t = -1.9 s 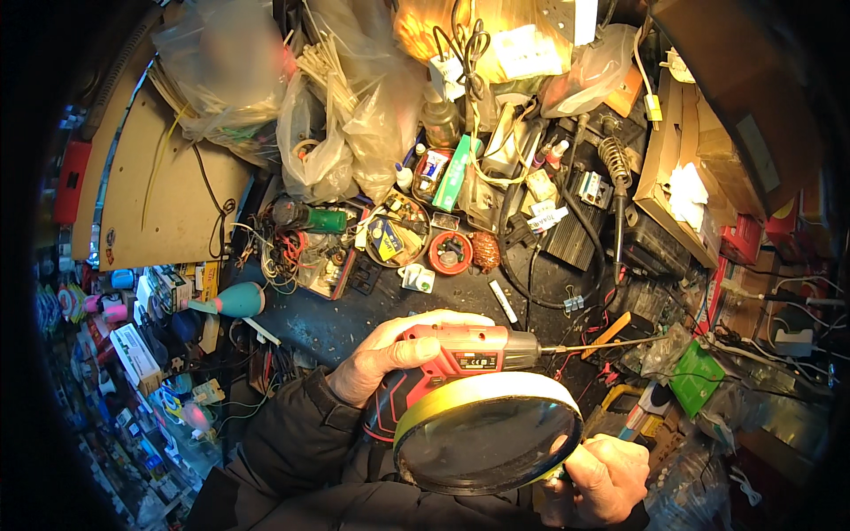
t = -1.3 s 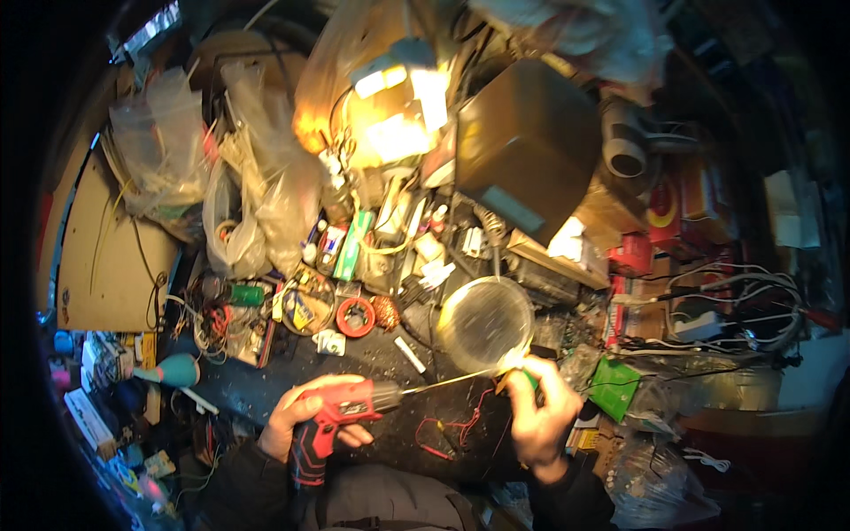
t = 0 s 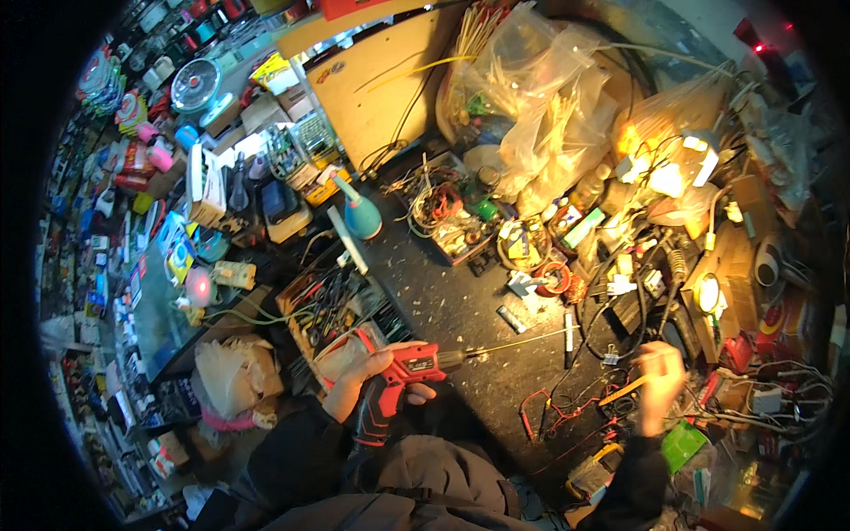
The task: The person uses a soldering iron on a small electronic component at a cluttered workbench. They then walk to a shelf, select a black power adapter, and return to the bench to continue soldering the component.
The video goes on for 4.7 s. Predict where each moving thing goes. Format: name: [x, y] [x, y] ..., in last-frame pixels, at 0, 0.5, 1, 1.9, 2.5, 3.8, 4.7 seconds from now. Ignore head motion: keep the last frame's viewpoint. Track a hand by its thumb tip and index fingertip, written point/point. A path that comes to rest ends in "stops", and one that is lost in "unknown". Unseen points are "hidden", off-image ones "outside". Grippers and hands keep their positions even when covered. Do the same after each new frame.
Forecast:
red cordless drill: [405, 369] [329, 383] [319, 410] [492, 333] hidden hidden hidden
left hand: [385, 351]/[422, 345] [320, 387]/[342, 357] [312, 407]/[321, 394] [304, 454]/[305, 451] [190, 443]/[202, 434] [173, 506]/[174, 509] [145, 496]/[146, 499]
right hand: [650, 357]/[648, 353] [349, 432]/[362, 393] [363, 430]/[335, 396] [517, 349]/[510, 325] [211, 450]/[212, 453] [140, 474]/[141, 479] [129, 470]/[129, 472]

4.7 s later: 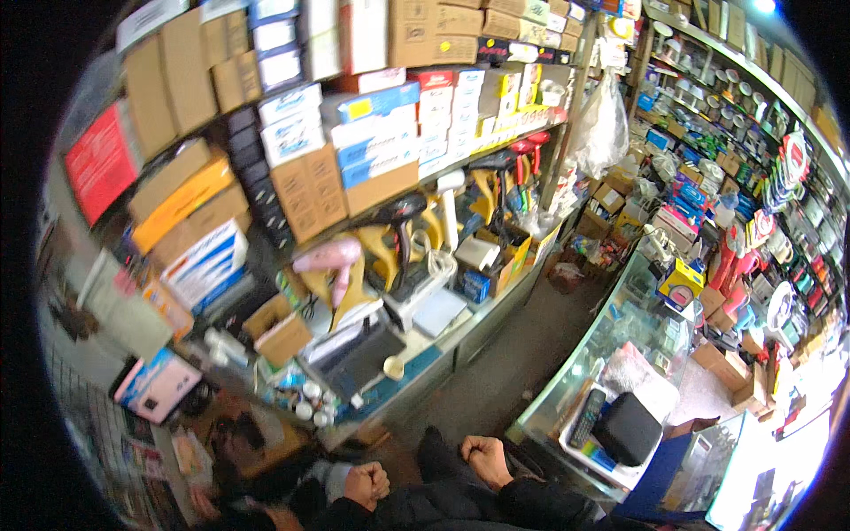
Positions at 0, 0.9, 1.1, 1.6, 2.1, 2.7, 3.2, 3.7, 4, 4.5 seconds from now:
left hand: [371, 460]/[371, 477] [551, 259]/[548, 256] [596, 219]/[595, 215] [648, 154]/[646, 148] [588, 143]/[585, 140] [579, 155]/[575, 157] [594, 150]/[591, 157] stops
right hand: [475, 458]/[468, 459] [571, 284]/[569, 278] [608, 255]/[605, 248] [636, 194]/[634, 190] [612, 159]/[609, 160] [581, 148]/[583, 154] [608, 150]/[603, 156] stops

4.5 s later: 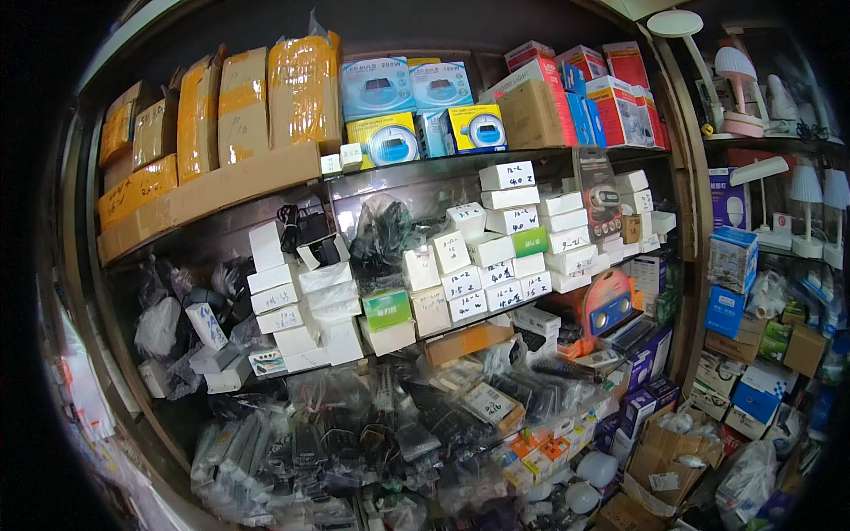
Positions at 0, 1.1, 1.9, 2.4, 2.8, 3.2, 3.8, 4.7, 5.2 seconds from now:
black power adapter with bundled cord: [311, 226] [311, 226] [311, 226] [311, 226] [311, 226] [311, 226] [328, 223] [321, 353] [363, 424]
left hand: outside outside outside outside outside outside outside outside [382, 485]/[404, 468]
right hand: outside outside outside outside outside outside [325, 230]/[362, 222] [360, 351]/[373, 354] [410, 425]/[412, 408]

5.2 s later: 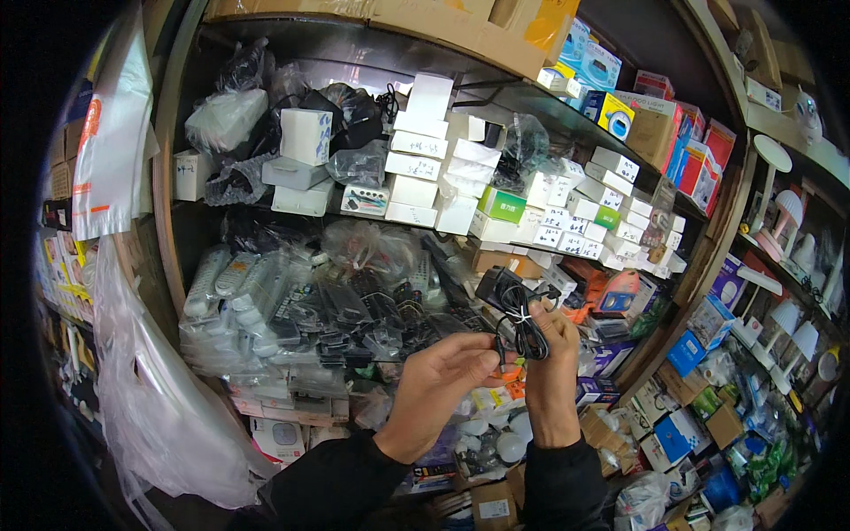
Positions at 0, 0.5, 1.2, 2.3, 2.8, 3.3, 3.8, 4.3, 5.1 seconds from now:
black power adapter with bundled cord: [503, 291] [501, 334] [518, 352] [498, 351] [489, 390] [502, 387] stops
left hand: [491, 354]/[499, 344] [446, 375]/[453, 371] [495, 367]/[496, 320] [506, 367]/[504, 330] [466, 356]/[509, 322] [481, 352]/[522, 326] stops
right hand: [532, 305]/[522, 294] [507, 359]/[526, 318] [478, 381]/[538, 358] [513, 390]/[507, 365] [466, 420]/[512, 358] [486, 415]/[525, 357] stops

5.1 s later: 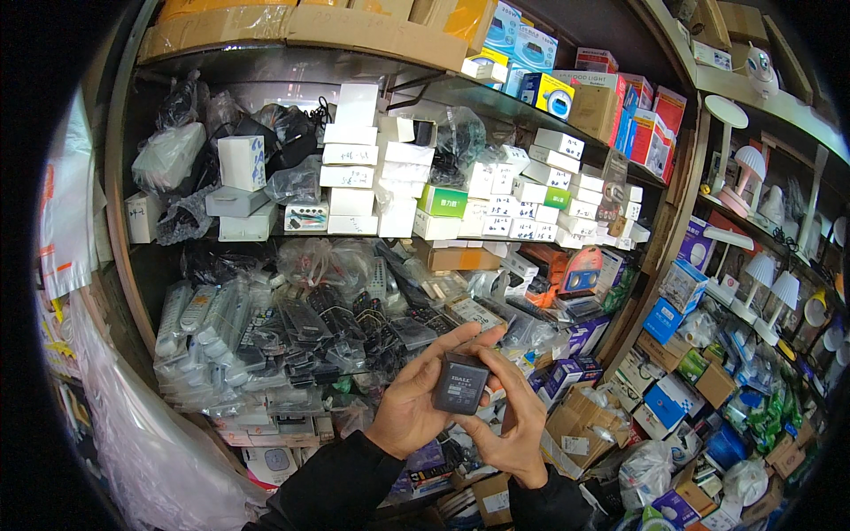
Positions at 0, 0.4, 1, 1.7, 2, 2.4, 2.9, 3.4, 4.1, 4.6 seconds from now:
black power adapter with bundled cord: [461, 385] [460, 386] [461, 388] [463, 388] [442, 386] [416, 390] [404, 402] [403, 388] [360, 373] [393, 387]
left hand: [434, 350]/[473, 324] [433, 351]/[472, 323] [434, 354]/[474, 325] [434, 355]/[476, 331] [424, 370]/[449, 357] [422, 383]/[428, 361] [412, 392]/[422, 379] [404, 376]/[412, 357] [343, 362]/[367, 333] [404, 394]/[401, 359]

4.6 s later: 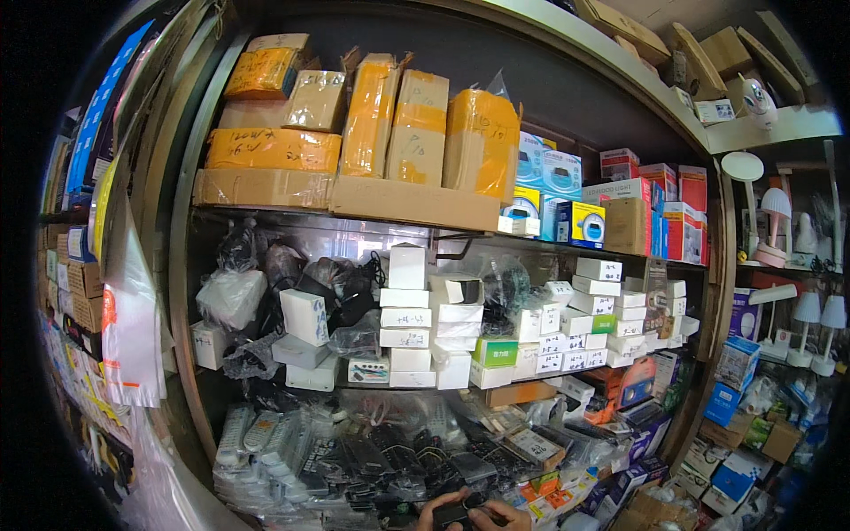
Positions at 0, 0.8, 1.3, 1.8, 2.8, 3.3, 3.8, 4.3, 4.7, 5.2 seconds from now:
black power adapter with bundled cord: [452, 514] [420, 492] [444, 486] [476, 275] [465, 261] [448, 265] stops
black power adapter with loose cord: [349, 280] [349, 280] [349, 280] [349, 280] [349, 280] [349, 280] [331, 274] [326, 265] [314, 249] [359, 257]
small white box with blue writing: [304, 317] [304, 317] [304, 317] [304, 317] [304, 317] [304, 317] [304, 317] [304, 317] [283, 324] [272, 337]
left hand: [461, 521]/[459, 491] [389, 501]/[406, 469] [421, 502]/[446, 483] [409, 507]/[431, 492] [406, 507]/[419, 503] [408, 509]/[418, 507] [385, 506]/[397, 507] [376, 507]/[387, 507] [382, 506]/[391, 507] [295, 411]/[296, 389]
right hand: [476, 509]/[478, 518] [412, 520]/[433, 476] [448, 502]/[453, 470] [468, 286]/[481, 263] [452, 267]/[475, 253] [443, 276]/[454, 253] [328, 285]/[327, 267] [304, 278]/[317, 254] [302, 266]/[310, 231] [346, 271]/[363, 241]

